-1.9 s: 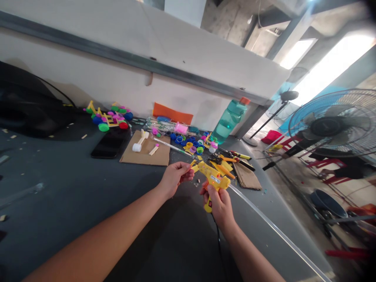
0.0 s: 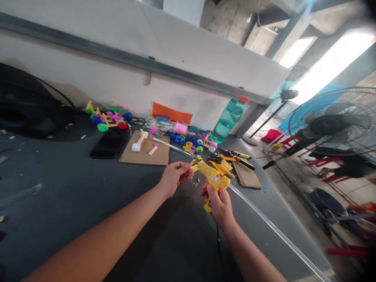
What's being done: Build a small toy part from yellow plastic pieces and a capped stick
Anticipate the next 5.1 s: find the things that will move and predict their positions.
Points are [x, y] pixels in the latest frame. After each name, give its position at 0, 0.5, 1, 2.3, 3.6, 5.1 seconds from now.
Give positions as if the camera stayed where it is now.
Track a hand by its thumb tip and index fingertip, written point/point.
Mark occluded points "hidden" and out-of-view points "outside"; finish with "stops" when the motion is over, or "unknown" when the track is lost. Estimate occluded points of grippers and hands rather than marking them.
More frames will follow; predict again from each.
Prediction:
yellow hot glue gun: [213, 178] [213, 178] [210, 178] [234, 170] [248, 180] [248, 180]
narrow yellow plastic strip: [193, 163] [192, 163] [192, 162] [193, 164] [204, 178] [203, 174]
left hand: [191, 164]/[190, 168] [191, 164]/[190, 168] [191, 163]/[189, 167] [191, 165]/[190, 167] [206, 176]/[205, 181] [202, 175]/[201, 175]
right hand: [207, 184]/[202, 195] [207, 184]/[202, 195] [204, 186]/[200, 199] [228, 173]/[222, 173] [203, 182]/[202, 178] [206, 180]/[203, 179]

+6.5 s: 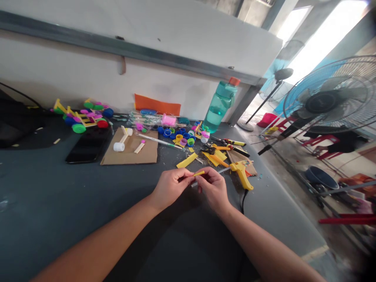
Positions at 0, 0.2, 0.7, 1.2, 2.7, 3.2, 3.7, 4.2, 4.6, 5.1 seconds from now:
left hand: [195, 178]/[197, 179] [195, 178]/[198, 180] [194, 176]/[194, 181] [195, 178]/[195, 183] [196, 176]/[195, 182] [196, 178]/[195, 182] [197, 177]/[196, 180] [195, 174]/[194, 180] [196, 178]/[195, 184] [195, 177]/[192, 184]
right hand: [196, 176]/[196, 177] [196, 176]/[197, 177] [195, 174]/[196, 176] [195, 176]/[198, 179] [205, 168]/[199, 172] [198, 174]/[197, 176] [199, 172]/[199, 174] [196, 173]/[195, 174] stops

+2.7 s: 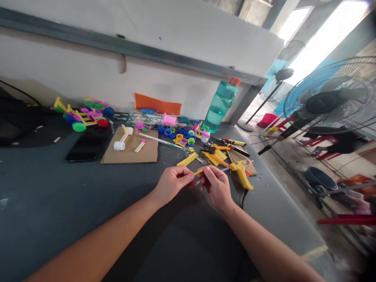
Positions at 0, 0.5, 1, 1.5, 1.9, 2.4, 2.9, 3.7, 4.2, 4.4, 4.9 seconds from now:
right hand: [205, 168]/[199, 171] [198, 174]/[198, 175] [199, 172]/[199, 173] [196, 173]/[195, 173] [197, 174]/[198, 177] [196, 174]/[196, 177] [201, 171]/[197, 177] [201, 171]/[198, 176] [196, 174]/[197, 176] [196, 176]/[197, 179] [200, 171]/[199, 179]

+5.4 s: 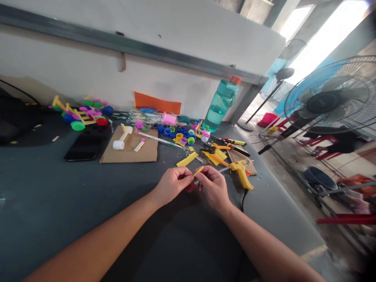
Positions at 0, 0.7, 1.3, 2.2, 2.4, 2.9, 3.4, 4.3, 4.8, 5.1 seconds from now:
left hand: [196, 177]/[194, 183] [197, 179]/[195, 185] [197, 176]/[193, 183] [200, 179]/[196, 185] [200, 179]/[196, 185] [192, 168]/[193, 175] [194, 171]/[192, 177] [196, 175]/[193, 181] [194, 175]/[192, 176] [195, 172]/[192, 178]
right hand: [196, 173]/[197, 174] [205, 166]/[199, 170] [195, 174]/[194, 173] [205, 167]/[196, 177] [206, 168]/[196, 178] [204, 168]/[196, 171] [204, 170]/[197, 168] [196, 174]/[194, 175] [201, 169]/[196, 170] [200, 171]/[194, 169]

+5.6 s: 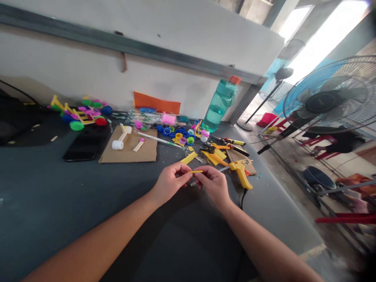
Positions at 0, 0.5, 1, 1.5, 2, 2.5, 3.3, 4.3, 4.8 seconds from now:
narrow yellow plastic strip: [196, 172] [194, 173] [194, 175] [195, 172] [197, 174] [198, 174] [195, 169] [185, 174] [174, 187]
left hand: [194, 174]/[193, 175] [193, 174]/[191, 176] [194, 174]/[191, 182] [193, 170]/[190, 183] [193, 174]/[189, 185] [193, 175]/[188, 187] [191, 170]/[190, 176] [180, 163]/[179, 165] [118, 144]/[120, 143]
right hand: [195, 173]/[194, 173] [197, 171]/[194, 174] [197, 173]/[194, 175] [194, 175]/[193, 173] [194, 175]/[194, 176] [194, 175]/[195, 177] [198, 175]/[195, 165] [188, 175]/[187, 179] [179, 187]/[176, 188]

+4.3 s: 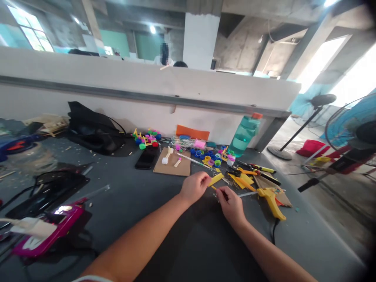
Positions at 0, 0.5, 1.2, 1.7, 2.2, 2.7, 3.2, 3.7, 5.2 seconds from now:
narrow yellow plastic strip: [214, 189] [206, 197] [230, 180] [218, 186] [217, 189] stops
wooden stick with bottle caps: [168, 155] [168, 154] [212, 200] [214, 203] [216, 204] [217, 206] [215, 206] stops
left hand: [211, 177]/[210, 180] [167, 159]/[167, 158] [214, 216]/[214, 209] [211, 197]/[204, 195] [215, 193]/[214, 195] [217, 195]/[218, 196] [217, 196]/[218, 190] [211, 191]/[212, 189] [210, 190]/[211, 191]
right hand: [218, 190]/[217, 194] [210, 198]/[207, 199] [234, 182]/[232, 183] [224, 188]/[219, 186] [220, 192]/[218, 189] stops

